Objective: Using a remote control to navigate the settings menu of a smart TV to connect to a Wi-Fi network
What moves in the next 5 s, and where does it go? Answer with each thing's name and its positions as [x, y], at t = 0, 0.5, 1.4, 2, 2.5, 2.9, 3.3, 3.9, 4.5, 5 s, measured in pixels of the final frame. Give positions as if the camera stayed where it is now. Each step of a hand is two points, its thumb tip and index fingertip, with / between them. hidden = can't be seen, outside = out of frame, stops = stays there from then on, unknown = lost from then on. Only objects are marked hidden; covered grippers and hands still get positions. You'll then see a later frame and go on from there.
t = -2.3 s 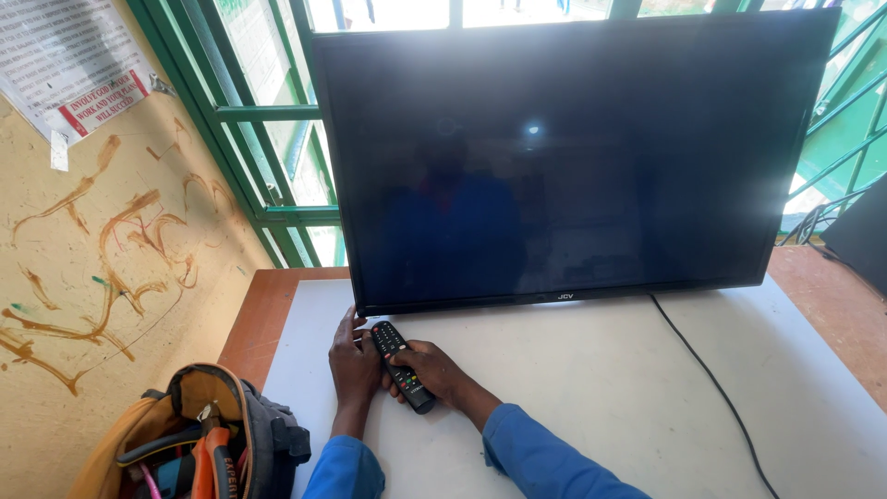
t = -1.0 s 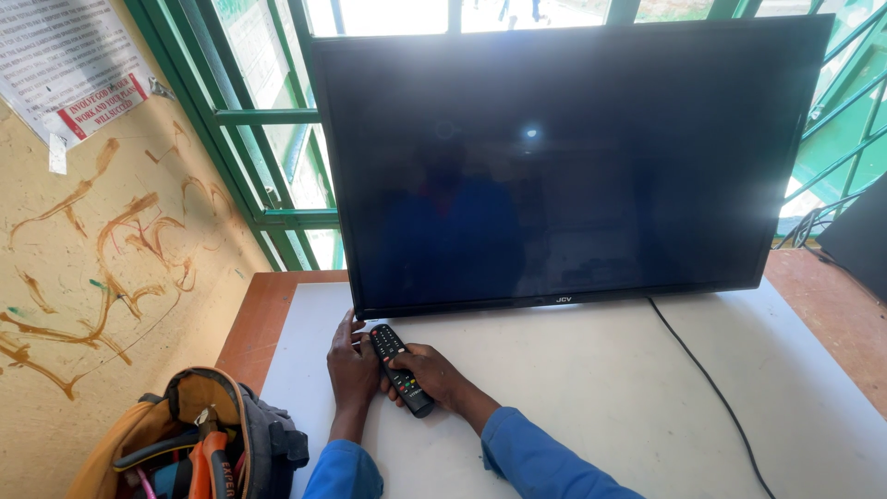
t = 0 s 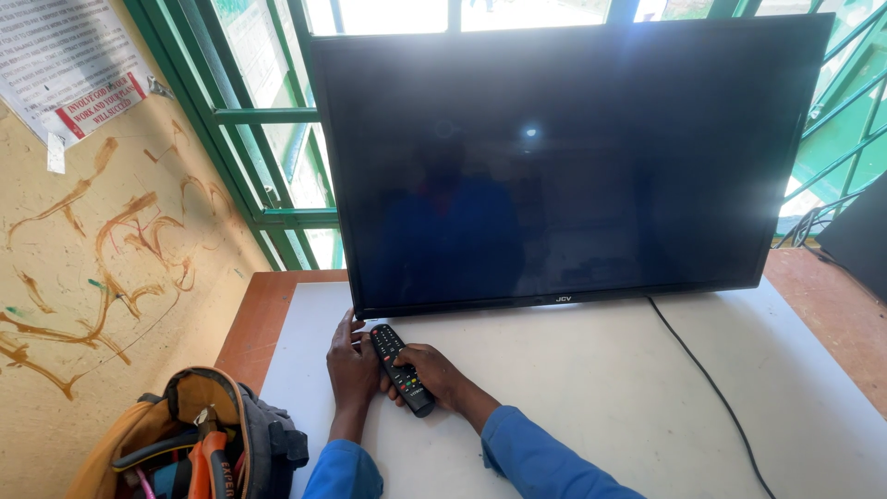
black remote control: [402, 370] [402, 370] [406, 362] [417, 344] [439, 340] [425, 367] [418, 381] [412, 382] stops
left hand: [363, 341]/[351, 309] [364, 341]/[350, 310] [366, 335]/[352, 306] [379, 313]/[362, 285] [408, 322]/[411, 304] [396, 348]/[396, 330] [388, 363]/[389, 345] [385, 364]/[382, 345] stops
right hand: [391, 361]/[386, 366] [391, 361]/[386, 367] [395, 352]/[389, 357] [405, 333]/[397, 338] [427, 331]/[423, 335] [412, 359]/[408, 359] [405, 375]/[400, 376] [402, 370]/[397, 375] [402, 374]/[396, 383] [404, 376]/[398, 387]

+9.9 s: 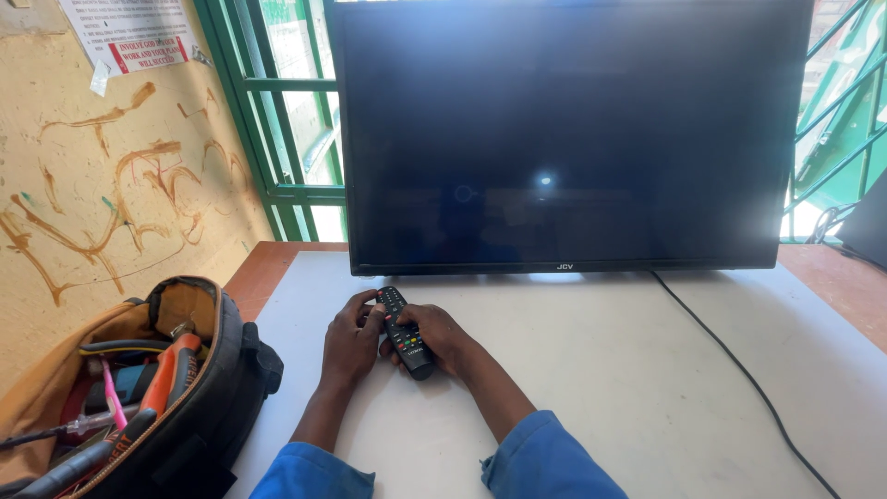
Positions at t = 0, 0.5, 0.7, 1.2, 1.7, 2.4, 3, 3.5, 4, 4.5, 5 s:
right hand: [392, 321]/[387, 330] [397, 305]/[383, 324] [404, 303]/[384, 318] [399, 328]/[379, 322] stops

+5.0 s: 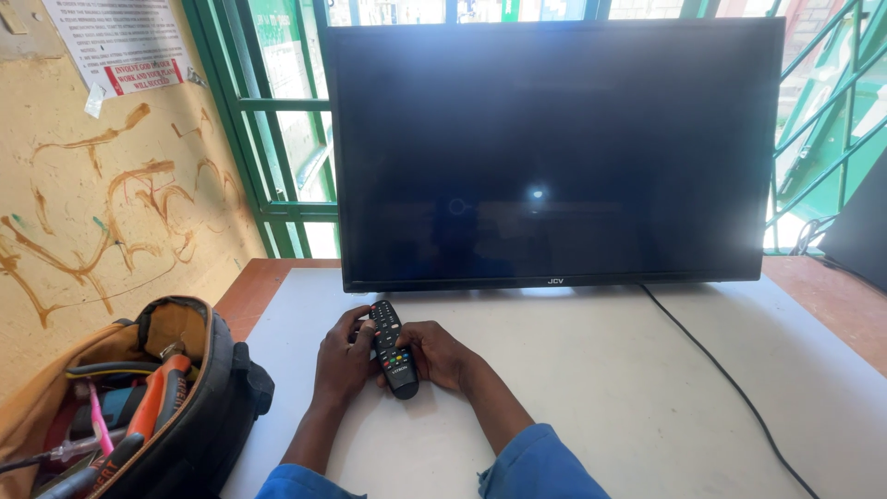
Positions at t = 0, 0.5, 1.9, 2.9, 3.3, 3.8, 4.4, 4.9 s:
left hand: [367, 321]/[369, 307] [374, 327]/[373, 303] [379, 333]/[375, 308] [357, 313]/[368, 305] [352, 306]/[367, 310] [352, 307]/[366, 311] [356, 310]/[369, 316] [366, 316]/[372, 324]
right hand: [390, 341]/[380, 347] [386, 340]/[377, 346] [394, 338]/[374, 346] [376, 342]/[365, 346] [379, 344]/[366, 356] [390, 331]/[362, 358] [397, 359]/[365, 364] [389, 365]/[365, 364]

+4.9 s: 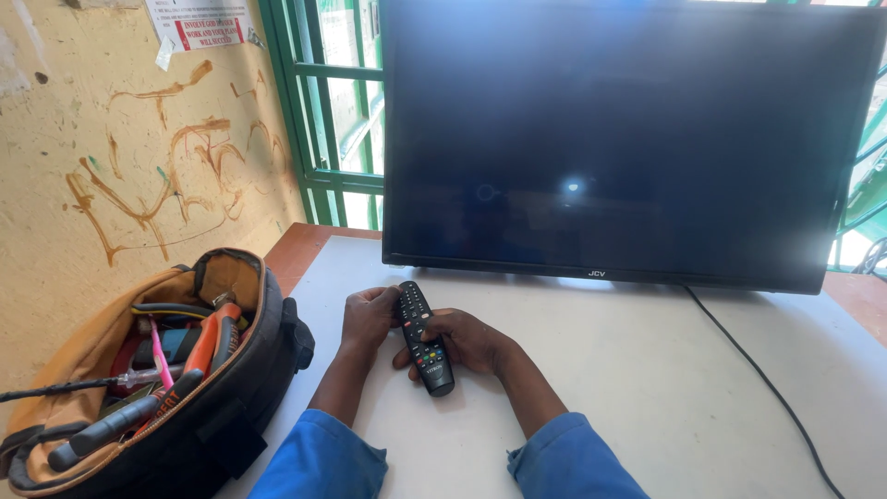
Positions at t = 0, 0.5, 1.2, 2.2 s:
right hand: [424, 338]/[400, 334] [422, 337]/[401, 332] [412, 329]/[401, 333] [408, 318]/[408, 324]

